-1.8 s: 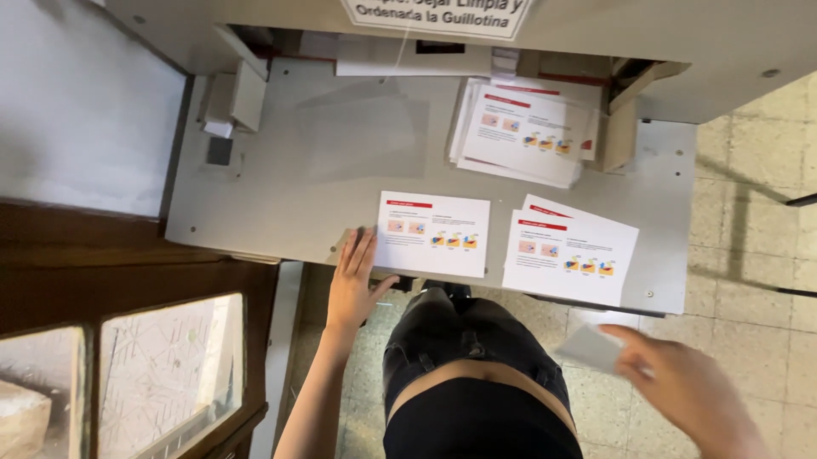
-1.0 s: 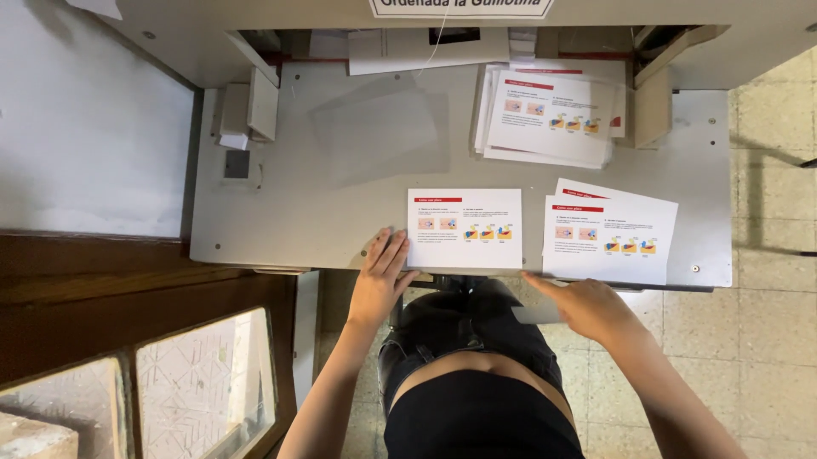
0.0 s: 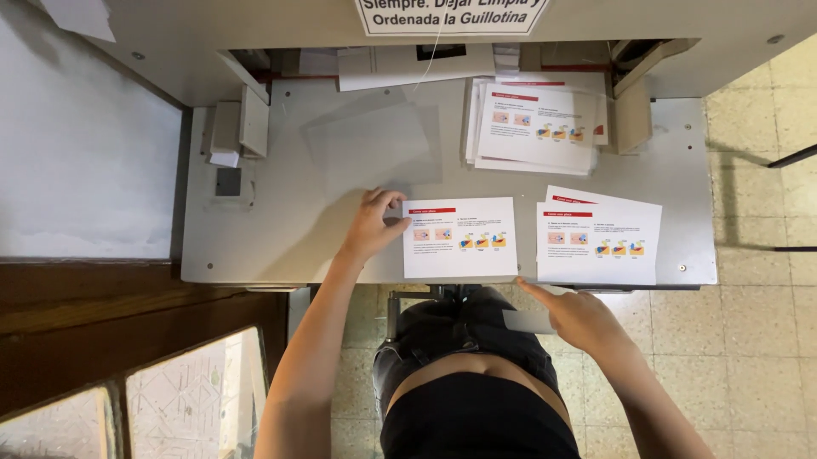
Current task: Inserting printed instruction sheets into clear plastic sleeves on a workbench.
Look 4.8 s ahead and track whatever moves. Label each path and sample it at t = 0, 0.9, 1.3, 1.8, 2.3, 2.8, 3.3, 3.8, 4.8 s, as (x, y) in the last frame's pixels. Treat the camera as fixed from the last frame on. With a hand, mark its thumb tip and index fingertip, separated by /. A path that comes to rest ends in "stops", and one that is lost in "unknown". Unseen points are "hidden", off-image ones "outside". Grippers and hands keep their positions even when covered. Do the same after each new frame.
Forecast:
clear plastic sleeve: (532, 321) (529, 324) (530, 321) (531, 320) (531, 320) (532, 322) (526, 333) (470, 247) (462, 242)
left hand: (408, 223)/(403, 202) (407, 235)/(403, 202) (415, 263)/(402, 216) (428, 301)/(414, 262) (408, 304)/(394, 272) (410, 305)/(405, 276) (463, 335)/(466, 303) (418, 266)/(416, 258) (408, 256)/(403, 250)
right hand: (565, 320)/(524, 280) (564, 323)/(523, 279) (564, 323)/(523, 281) (563, 321)/(523, 279) (564, 322)/(525, 280) (567, 322)/(526, 280) (574, 338)/(551, 319) (525, 255)/(530, 236) (510, 248)/(521, 231)

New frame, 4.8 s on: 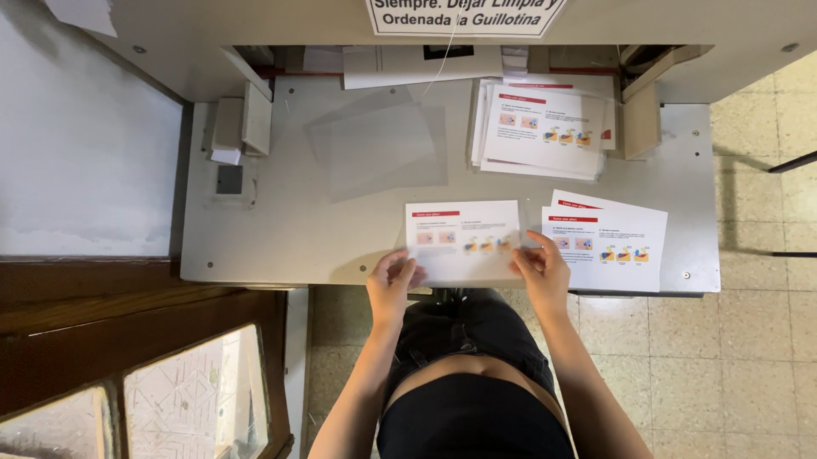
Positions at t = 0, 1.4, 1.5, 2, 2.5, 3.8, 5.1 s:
left hand: (413, 260)/(408, 253) (413, 260)/(409, 257) (412, 260)/(409, 258) (411, 258)/(407, 256) (410, 257)/(406, 256) (410, 257)/(403, 256) (400, 267)/(394, 243)

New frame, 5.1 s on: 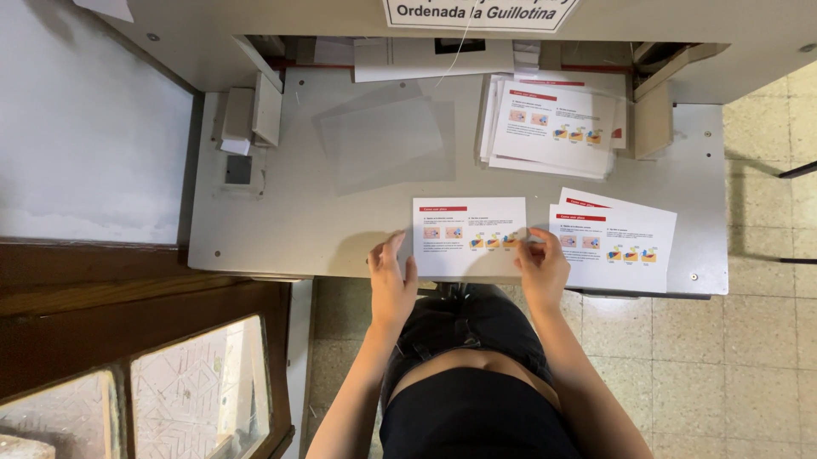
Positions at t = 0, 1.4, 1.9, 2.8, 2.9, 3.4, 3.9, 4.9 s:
printed instruction sheet: (470, 236) (470, 236) (470, 236) (474, 259) (474, 260) (472, 257) (476, 252) (554, 144)
clear plastic sleeve: (470, 238) (472, 239) (475, 238) (477, 260) (477, 261) (474, 258) (478, 253) (558, 143)
left hand: (407, 260)/(402, 236) (414, 278)/(405, 247) (421, 281)/(408, 247) (497, 277)/(483, 217) (491, 297)/(465, 221) (424, 298)/(400, 279) (418, 294)/(411, 290) (487, 166)/(482, 169)
right hand: (520, 245)/(529, 234) (520, 246)/(531, 234) (538, 251)/(547, 238) (517, 304)/(520, 293) (509, 312)/(518, 296) (497, 307)/(530, 302) (514, 305)/(538, 307) (603, 187)/(601, 190)

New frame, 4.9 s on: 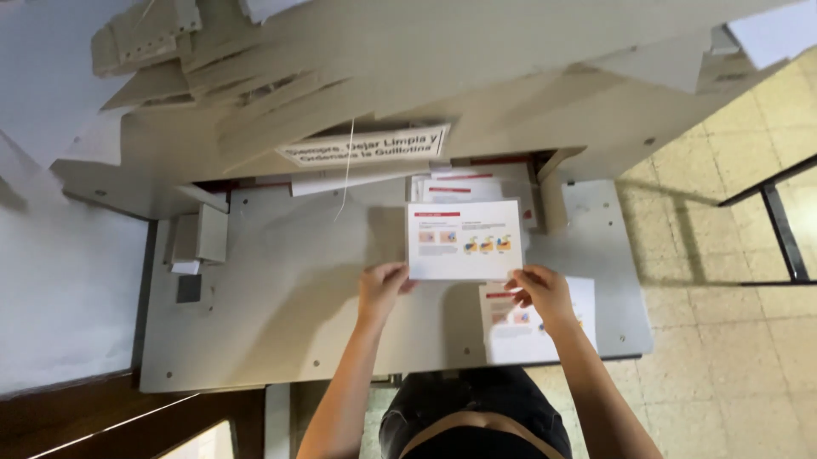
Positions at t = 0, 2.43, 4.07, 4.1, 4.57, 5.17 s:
printed instruction sheet: (465, 240) (474, 219) stops
clear plastic sleeve: (465, 241) (474, 219) stops
clear plastic sleeve: (306, 240) (334, 250) (392, 339) (395, 339) (382, 317) (408, 335)
left hand: (406, 268)/(406, 268) outside unknown
right hand: (512, 274)/(514, 274) (355, 245)/(371, 203) (453, 325)/(460, 309) (454, 324)/(461, 308) (465, 311)/(463, 303) (466, 312)/(463, 306)

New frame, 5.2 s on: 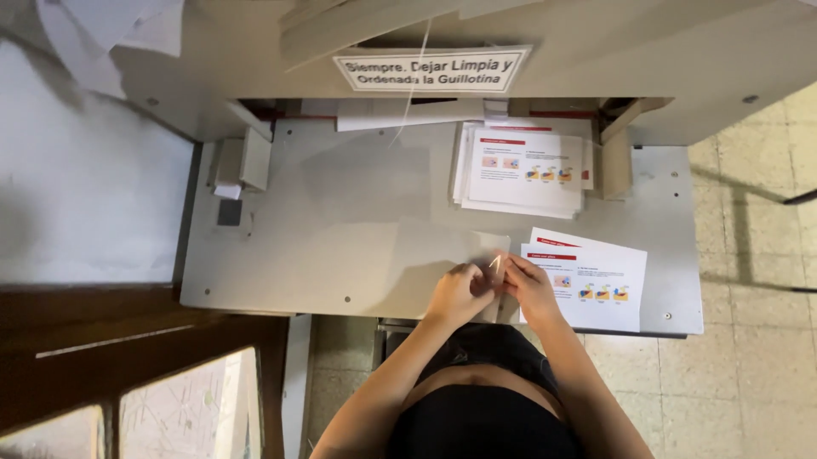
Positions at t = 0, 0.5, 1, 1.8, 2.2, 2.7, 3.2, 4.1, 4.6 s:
clear plastic sleeve: (449, 272) (452, 269) (396, 269) (448, 261) stops
printed instruction sheet: (581, 288) (581, 288) (581, 288) (595, 292) (510, 292) (456, 275) stops
left hand: (497, 291)/(479, 283) (432, 278)/(434, 273) (281, 281)/(278, 280) (469, 326)/(472, 289) (457, 279)/(461, 282) (413, 271)/(406, 262) (402, 288)/(398, 286) stops
right hand: (506, 261)/(503, 256) (503, 273)/(508, 257) (578, 298)/(634, 285) (645, 314)/(648, 325) (568, 305)/(564, 304) (509, 289)/(507, 296) (514, 284)/(509, 291) stops

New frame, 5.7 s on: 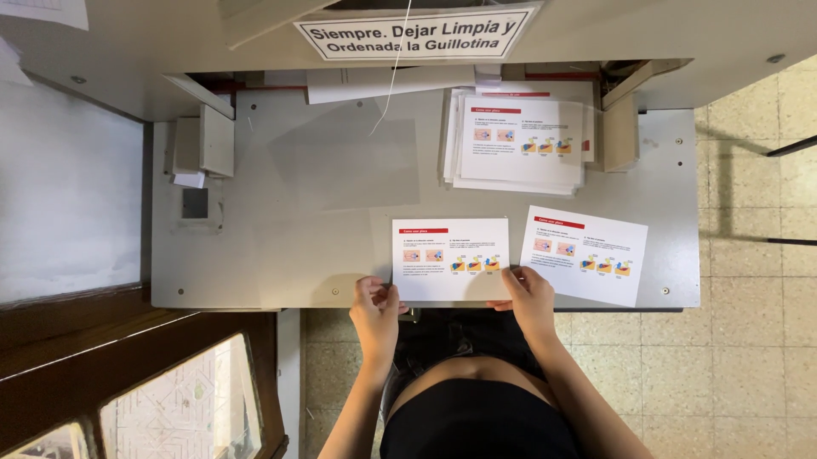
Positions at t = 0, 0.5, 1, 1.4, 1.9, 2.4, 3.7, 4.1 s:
left hand: (394, 288)/(383, 285) (393, 287)/(383, 284) (393, 288)/(383, 285) (388, 294)/(380, 291) (419, 338)/(424, 311) (421, 334)/(414, 298) (420, 334)/(420, 303) (420, 335)/(421, 302)

